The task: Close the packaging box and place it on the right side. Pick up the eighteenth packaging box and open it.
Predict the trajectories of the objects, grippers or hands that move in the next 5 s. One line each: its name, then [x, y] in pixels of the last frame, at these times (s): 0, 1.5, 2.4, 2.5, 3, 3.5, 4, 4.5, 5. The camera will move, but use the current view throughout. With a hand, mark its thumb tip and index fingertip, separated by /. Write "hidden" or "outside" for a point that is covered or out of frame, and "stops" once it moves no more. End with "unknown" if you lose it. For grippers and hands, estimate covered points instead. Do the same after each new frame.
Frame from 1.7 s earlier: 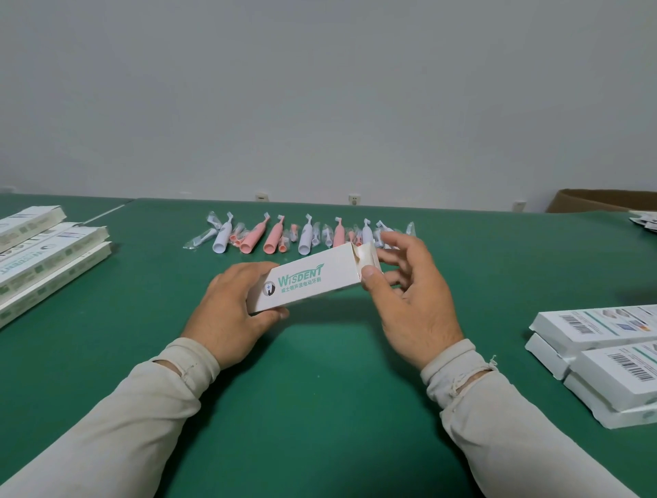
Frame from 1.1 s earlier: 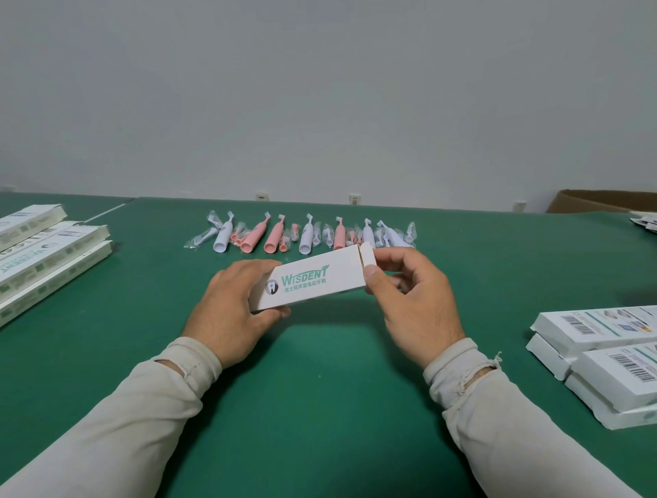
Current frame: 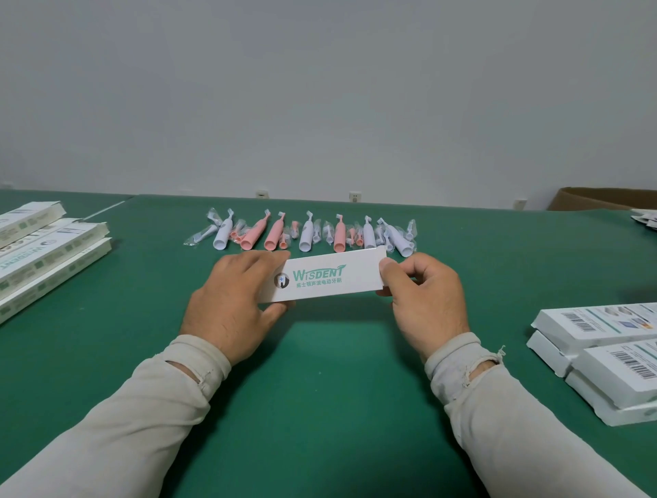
white Wisdent toothbrush box: [321, 275] [514, 258] [588, 306] stops
white Wisdent toothbrush box: [43, 253] [43, 253] [43, 253] [43, 253] [43, 253] [39, 250] [163, 233] [318, 263] [222, 271]
left hand: [287, 300]/[285, 252] [538, 289]/[504, 263] [450, 214]/[437, 224] [357, 248]/[351, 255] [236, 322]/[227, 315] [4, 291]/outside [139, 241]/[107, 232] [292, 246]/[300, 244] [202, 235]/[234, 245]
right hand: [384, 260]/[390, 286] [402, 308]/[407, 283] [407, 307]/[407, 311] [402, 311]/[402, 319] [282, 339]/[295, 331] [265, 333]/[271, 328] [277, 291]/[281, 286] [336, 263]/[329, 267] [295, 290]/[293, 294]

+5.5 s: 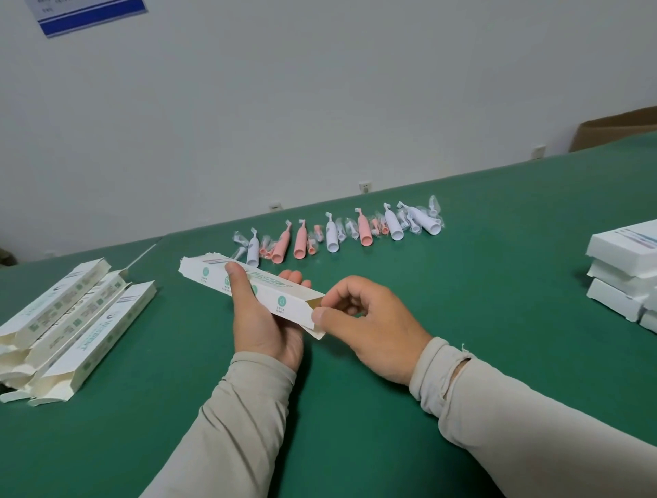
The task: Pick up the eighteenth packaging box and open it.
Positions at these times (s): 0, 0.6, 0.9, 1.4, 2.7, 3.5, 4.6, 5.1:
white Wisdent toothbrush box: [255, 290] [277, 270] [270, 279] [267, 278] [289, 273] [289, 261] [341, 265] [330, 259]
left hand: [235, 262]/[270, 265] [302, 255]/[310, 249] [283, 253]/[301, 255] [282, 254]/[298, 253] [293, 252]/[306, 236] [295, 252]/[315, 236] [319, 310]/[309, 270] [311, 305]/[299, 268]
right hand: [311, 314]/[320, 311] [323, 305]/[335, 310] [316, 308]/[318, 308] [324, 313]/[298, 297] [338, 301]/[333, 300] [334, 292]/[352, 293] [399, 245]/[387, 235] [414, 229]/[397, 205]

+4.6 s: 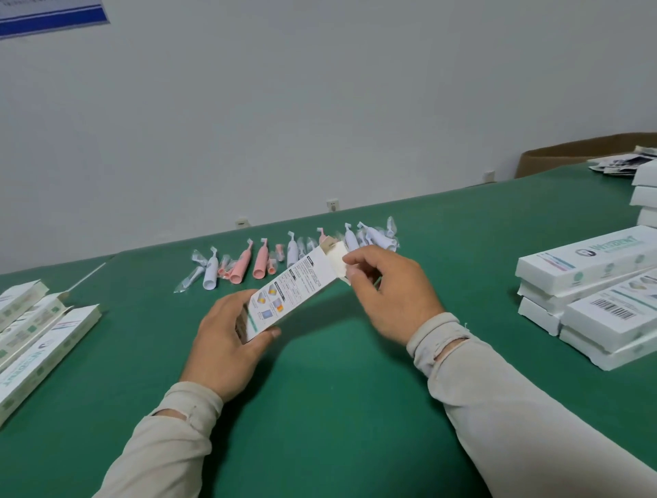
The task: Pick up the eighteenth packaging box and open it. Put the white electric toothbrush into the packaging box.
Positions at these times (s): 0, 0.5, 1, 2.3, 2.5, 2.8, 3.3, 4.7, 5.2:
white Wisdent toothbrush box: [293, 287] [284, 281] [274, 269] [280, 266] [276, 273] [262, 270] [272, 275] [300, 292] [306, 297]
white electric toothbrush: [379, 237] [379, 237] [379, 237] [365, 302] [327, 329] [332, 327] [397, 270] [359, 272] [360, 284]
left hand: [275, 331]/[265, 291] [266, 326]/[255, 289] [263, 313]/[245, 276] [270, 312]/[248, 284] [274, 312]/[245, 296] [261, 309]/[235, 289] [262, 316]/[240, 290] [281, 330]/[270, 291] [287, 333]/[277, 292]
right hand: [350, 266]/[340, 256] [366, 250]/[351, 227] [385, 222]/[374, 215] [373, 301]/[382, 308] [336, 324]/[344, 328] [325, 332]/[338, 329] [397, 251]/[386, 264] [401, 253]/[401, 235] [364, 281]/[360, 274]

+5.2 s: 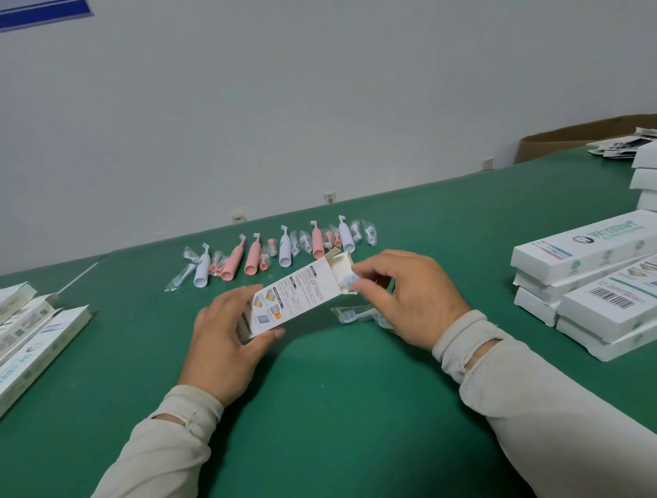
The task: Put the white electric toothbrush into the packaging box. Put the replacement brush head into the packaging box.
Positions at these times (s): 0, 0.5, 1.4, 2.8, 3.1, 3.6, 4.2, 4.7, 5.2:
white Wisdent toothbrush box: [296, 294] [294, 288] [291, 287] [292, 286] [292, 288] [306, 294] stops
wrapped replacement brush head: [384, 321] [378, 314] [370, 304] hidden hidden hidden hidden hidden hidden
wrapped replacement brush head: [356, 314] [356, 314] [356, 314] [356, 314] [353, 318] [372, 262] [360, 263] hidden hidden
left hand: [276, 332]/[265, 290] [275, 328]/[263, 286] [269, 326]/[256, 288] [268, 325]/[255, 287] [269, 325]/[256, 288] [278, 331]/[271, 291] [284, 332]/[275, 290] [286, 332]/[278, 291] [288, 334]/[280, 294]
right hand: [353, 277]/[349, 270] [347, 296]/[329, 277] [376, 311]/[382, 307] [357, 306]/[343, 292] [356, 309]/[359, 314] [382, 238]/[383, 226] [379, 242]/[387, 250] [369, 293]/[345, 242] [356, 275]/[342, 260]

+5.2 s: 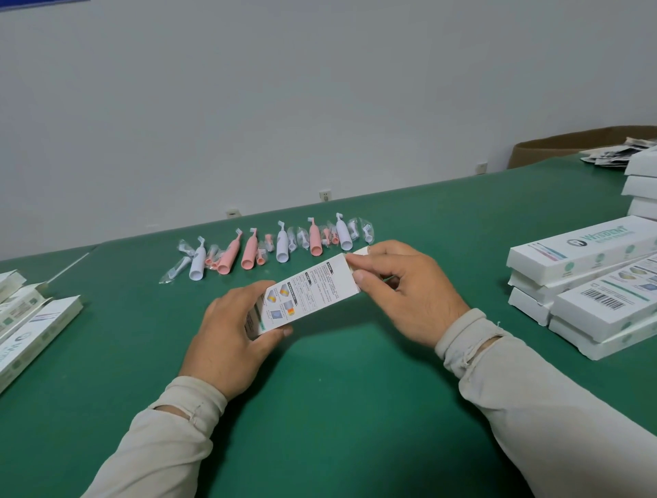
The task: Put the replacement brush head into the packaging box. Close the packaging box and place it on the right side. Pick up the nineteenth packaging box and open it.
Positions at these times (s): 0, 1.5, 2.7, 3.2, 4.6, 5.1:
white Wisdent toothbrush box: [307, 292] [311, 254] [605, 282] stops
white Wisdent toothbrush box: [33, 336] [33, 336] [33, 336] [33, 336] [268, 300] [201, 308]
left hand: [285, 328]/[279, 288] [302, 308]/[283, 269] [425, 242]/[415, 257] [94, 352]/[81, 337] [269, 267]/[298, 278] [185, 271]/[228, 286]
right hand: [356, 271]/[343, 255] [408, 250]/[401, 265] [405, 310]/[409, 320] [255, 340]/[256, 352] [275, 291]/[269, 319] [241, 343]/[261, 325]

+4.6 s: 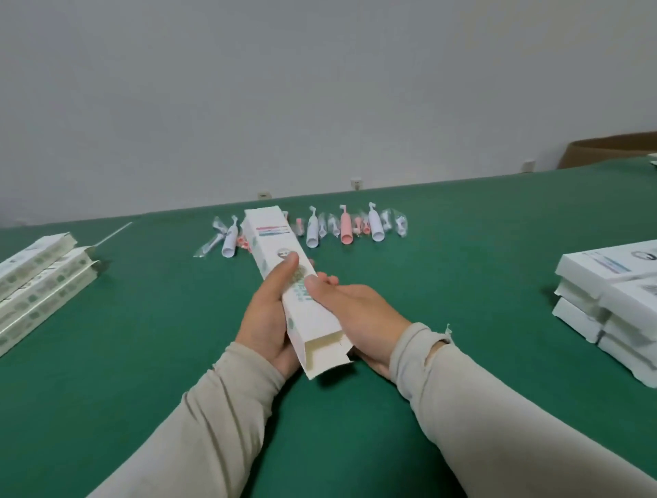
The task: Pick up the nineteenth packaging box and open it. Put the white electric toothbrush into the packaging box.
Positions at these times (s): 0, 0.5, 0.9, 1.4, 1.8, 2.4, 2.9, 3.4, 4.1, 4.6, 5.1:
white Wisdent toothbrush box: [293, 285] [223, 286] [231, 279] [226, 287] [254, 278] [302, 266] [272, 248] [267, 244] [294, 259] [304, 264] [311, 278]
white electric toothbrush: [376, 223] [376, 223] [376, 223] [376, 223] [376, 223] [376, 223] [376, 223] [383, 221] [362, 294] [356, 310] [433, 216]
left hand: [300, 252]/[327, 267] [218, 249]/[257, 267] [246, 249]/[285, 273] [236, 253]/[273, 271] [259, 251]/[291, 264] [287, 306]/[274, 269] [258, 284]/[240, 255] [257, 277]/[235, 251] [281, 294]/[264, 260] [290, 302]/[263, 265] [294, 314]/[277, 274]
right hand: [303, 277]/[295, 304] [267, 325]/[287, 309] [277, 315]/[287, 309] [280, 312]/[276, 300] [282, 309]/[299, 306] [365, 239]/[351, 233] [396, 217]/[396, 202] [375, 217]/[373, 221] [371, 314]/[356, 303] [357, 317]/[375, 310] [417, 219]/[424, 229]

